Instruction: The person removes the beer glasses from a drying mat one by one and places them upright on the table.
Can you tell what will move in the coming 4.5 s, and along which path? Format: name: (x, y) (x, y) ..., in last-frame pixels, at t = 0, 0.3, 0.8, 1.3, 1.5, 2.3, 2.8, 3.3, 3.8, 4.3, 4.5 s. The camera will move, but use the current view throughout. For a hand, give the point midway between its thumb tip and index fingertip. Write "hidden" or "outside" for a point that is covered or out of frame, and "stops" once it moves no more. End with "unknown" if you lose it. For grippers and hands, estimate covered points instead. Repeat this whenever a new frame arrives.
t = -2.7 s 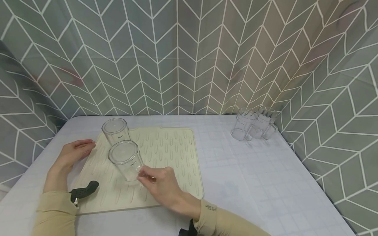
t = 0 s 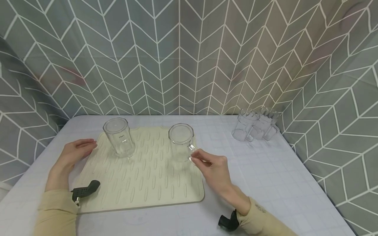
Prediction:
clear glass beer mug: (182, 142) (189, 140) (196, 137) stops
left hand: (90, 143) (90, 143) (91, 143) (90, 142) (90, 142) (86, 135) (85, 125) (86, 115) (99, 113) (121, 115) (132, 119)
right hand: (190, 160) (197, 157) (205, 153) (205, 155) stops

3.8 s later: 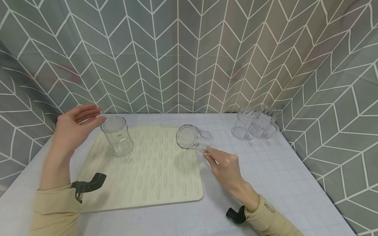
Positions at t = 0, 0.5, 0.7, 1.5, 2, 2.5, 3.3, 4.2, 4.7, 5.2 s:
clear glass beer mug: (194, 138) (194, 138) (194, 138) (194, 138) (194, 139) (193, 140) (193, 140) (188, 135) (187, 133) (186, 131)
left hand: (96, 112) (119, 114) (130, 118) (166, 132) (179, 138) (182, 140) (184, 141) (177, 136) (175, 135) (173, 133)
right hand: (203, 156) (204, 156) (204, 155) (204, 156) (203, 156) (202, 159) (201, 160) (202, 152) (206, 148) (206, 147)

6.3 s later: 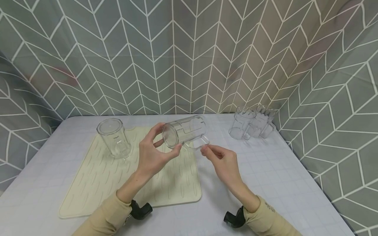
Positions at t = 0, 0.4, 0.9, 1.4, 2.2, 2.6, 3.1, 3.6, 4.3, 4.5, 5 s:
clear glass beer mug: (185, 131) (188, 131) (190, 131) (192, 131) (193, 133) (193, 134) (193, 134) (195, 133) (197, 133) (200, 133) (210, 133)
left hand: (172, 135) (174, 137) (177, 139) (179, 141) (181, 145) (182, 147) (182, 146) (180, 144) (180, 144) (180, 144) (178, 142)
right hand: (202, 148) (203, 147) (205, 146) (207, 147) (208, 146) (207, 147) (205, 150) (207, 149) (209, 148) (211, 148) (222, 148)

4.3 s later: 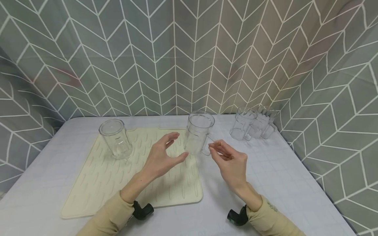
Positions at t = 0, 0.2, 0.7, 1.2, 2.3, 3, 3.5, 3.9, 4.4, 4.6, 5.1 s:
clear glass beer mug: (198, 133) (201, 133) (211, 134) (221, 135) (243, 138) (262, 140) (274, 144) (278, 145) (280, 145) stops
left hand: (181, 145) (181, 144) (179, 142) (165, 132) (77, 123) (84, 139) stops
right hand: (210, 149) (212, 148) (223, 148) (234, 149) (258, 152) (278, 155) (290, 157) (293, 157) stops

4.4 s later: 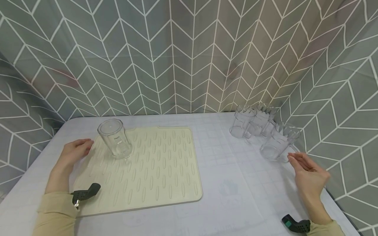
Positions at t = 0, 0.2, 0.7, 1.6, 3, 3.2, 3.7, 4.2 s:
right hand: (294, 156) (293, 156) (294, 156) (293, 156) (294, 151) (282, 150) (256, 148) (229, 147)

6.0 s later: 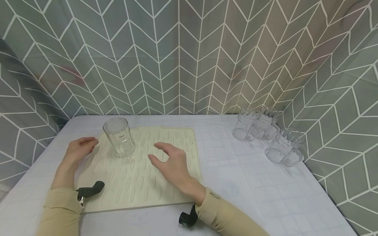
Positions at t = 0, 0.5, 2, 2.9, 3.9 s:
right hand: (149, 151) (133, 148) (121, 145) (121, 147) (122, 150)

